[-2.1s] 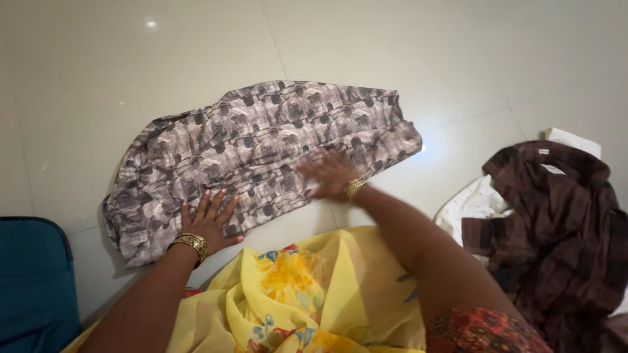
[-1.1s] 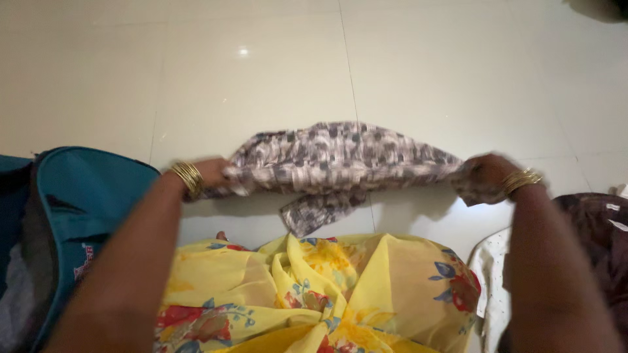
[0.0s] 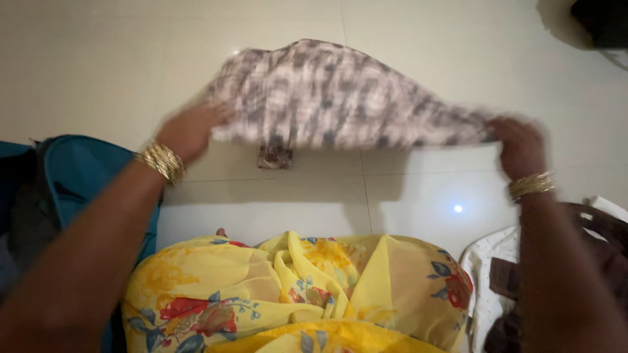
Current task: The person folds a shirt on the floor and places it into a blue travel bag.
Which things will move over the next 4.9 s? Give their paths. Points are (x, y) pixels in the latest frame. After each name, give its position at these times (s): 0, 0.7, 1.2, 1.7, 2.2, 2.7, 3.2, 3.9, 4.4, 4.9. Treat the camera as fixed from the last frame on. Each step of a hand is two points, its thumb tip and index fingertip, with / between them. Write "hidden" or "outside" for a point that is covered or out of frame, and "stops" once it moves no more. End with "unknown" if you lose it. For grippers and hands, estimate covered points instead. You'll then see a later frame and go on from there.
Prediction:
grey patterned shirt: (334, 103) (316, 180) (313, 184) (320, 185) (297, 184) (305, 186) (295, 175) (320, 176) (327, 174) (323, 172)
left hand: (200, 126)/(235, 112) (226, 222)/(230, 207) (229, 130)/(208, 124) (225, 129)/(218, 128) (226, 136)/(219, 134) (223, 133)/(221, 131) (227, 133)/(223, 131) (220, 130)/(217, 128) stops
right hand: (510, 134)/(492, 132) (428, 200)/(422, 195) (421, 133)/(432, 135) (345, 86)/(345, 87) (269, 95)/(267, 99) (293, 130)/(286, 117) (333, 44)/(328, 50) (383, 190)/(391, 176) (368, 194)/(376, 173) (450, 146)/(439, 140)

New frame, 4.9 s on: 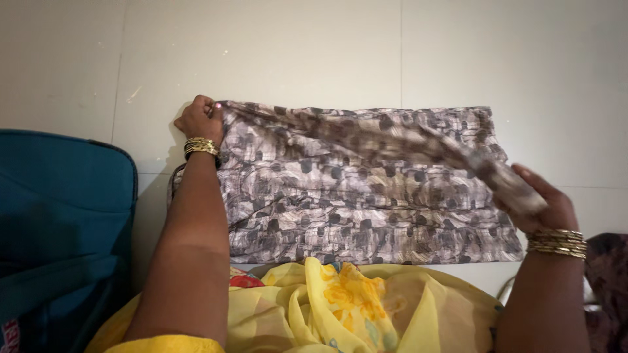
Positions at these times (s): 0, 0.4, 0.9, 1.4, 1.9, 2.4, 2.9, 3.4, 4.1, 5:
grey patterned shirt: (348, 184) (344, 183) (344, 183) (343, 186) (330, 177) (346, 180) (354, 183) (338, 178) (342, 173) (354, 183)
left hand: (218, 108)/(214, 108) (217, 111)/(211, 109) (208, 113)/(207, 109) (217, 115)/(210, 116) (297, 167)/(300, 154) (299, 177)/(297, 168) (300, 162)/(294, 130) (239, 110)/(232, 85) (215, 115)/(217, 119) (235, 144)/(231, 142)
right hand: (527, 179)/(508, 165) (518, 176)/(522, 169) (507, 154)/(510, 154) (529, 140)/(528, 140) (481, 162)/(499, 155) (494, 166)/(500, 158) (406, 170)/(411, 144) (475, 127)/(468, 103) (511, 124)/(503, 129) (510, 151)/(515, 159)

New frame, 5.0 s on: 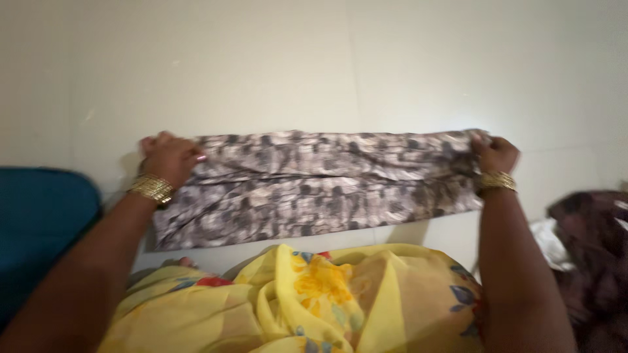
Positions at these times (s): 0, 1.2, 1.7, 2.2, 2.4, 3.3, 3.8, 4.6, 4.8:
grey patterned shirt: (324, 184) (318, 187) (307, 175) (329, 181) (316, 174) (326, 175) (313, 171) (320, 162) (316, 164)
left hand: (199, 159)/(195, 157) (181, 175)/(177, 151) (195, 186)/(195, 170) (221, 179)/(215, 175) (222, 178)/(216, 174) (206, 189)/(201, 184) (208, 194)/(206, 190) (207, 189)/(199, 185) (207, 188)/(196, 185)
right hand: (473, 135)/(480, 142) (401, 163)/(405, 153) (413, 138)/(415, 128) (511, 157)/(509, 148) (454, 157)/(450, 156) (336, 169)/(332, 160) (415, 151)/(409, 143) (492, 97)/(493, 100) (485, 102)/(485, 104)

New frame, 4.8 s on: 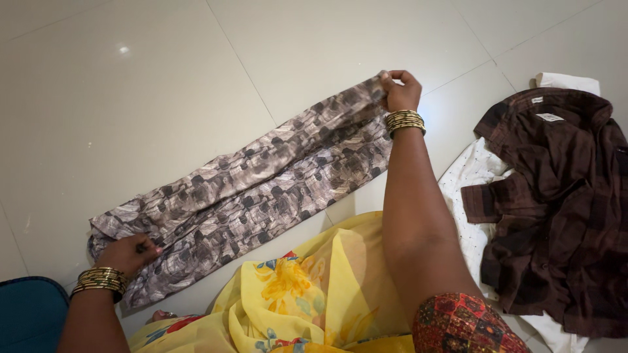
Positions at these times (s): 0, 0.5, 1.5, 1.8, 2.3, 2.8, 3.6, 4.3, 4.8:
left hand: (160, 253)/(150, 255) (165, 254)/(155, 251) (165, 251)/(154, 253) (166, 251)/(153, 252) (170, 222)/(159, 221) (213, 241)/(189, 206) (234, 215)/(206, 183) (85, 229)/(67, 234) (53, 235)/(77, 234)
right hand: (383, 73)/(385, 74) (373, 112)/(381, 112) (382, 104)/(391, 103) (382, 110)/(389, 98) (368, 107)/(369, 90) (304, 145)/(306, 115) (335, 122)/(344, 98) (348, 113)/(357, 91) (343, 110)/(352, 85)

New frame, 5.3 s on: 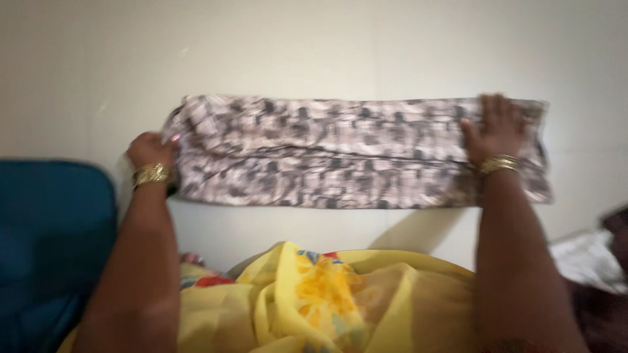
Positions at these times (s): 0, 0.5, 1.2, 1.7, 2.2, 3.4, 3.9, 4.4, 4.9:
grey patterned shirt: (353, 152) (346, 149) (369, 156) (365, 154) (276, 152) (327, 168) (313, 172) (328, 163) (335, 160)
left hand: (176, 138)/(159, 139) (288, 160)/(271, 129) (264, 167)/(258, 153) (158, 181)/(155, 165) (155, 150)/(151, 139) (175, 156)/(171, 146) (255, 161)/(258, 158) (273, 117)/(288, 130) (296, 134)/(304, 139)
right hand: (461, 121)/(483, 96) (402, 172)/(409, 140) (517, 146)/(552, 150) (524, 155)/(534, 157) (317, 105)/(312, 82) (303, 151)/(307, 141) (315, 126)/(317, 125) (314, 139)/(315, 135) (316, 151)/(315, 142)

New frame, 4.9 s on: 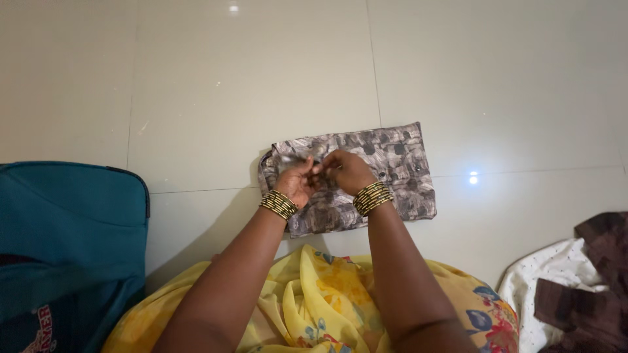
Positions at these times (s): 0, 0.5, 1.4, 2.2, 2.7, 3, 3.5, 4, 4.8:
grey patterned shirt: (348, 178) (346, 175) (342, 173) (346, 175) (344, 174) (337, 173) (337, 173) (337, 173) (332, 181)
left hand: (311, 155)/(316, 160) (293, 156)/(295, 162) (266, 140)/(267, 141) (294, 158)/(283, 140) (279, 173)/(267, 129) (280, 148)/(266, 126) (324, 197)/(298, 149) (339, 192)/(315, 147) (289, 164)/(281, 155)
right hand: (330, 170)/(328, 162) (330, 185)/(327, 183) (330, 190)/(330, 187) (332, 177)/(334, 169) (334, 172)/(335, 164) (364, 148)/(366, 142) (342, 150)/(350, 130) (392, 140)/(405, 126) (397, 163)/(415, 152)

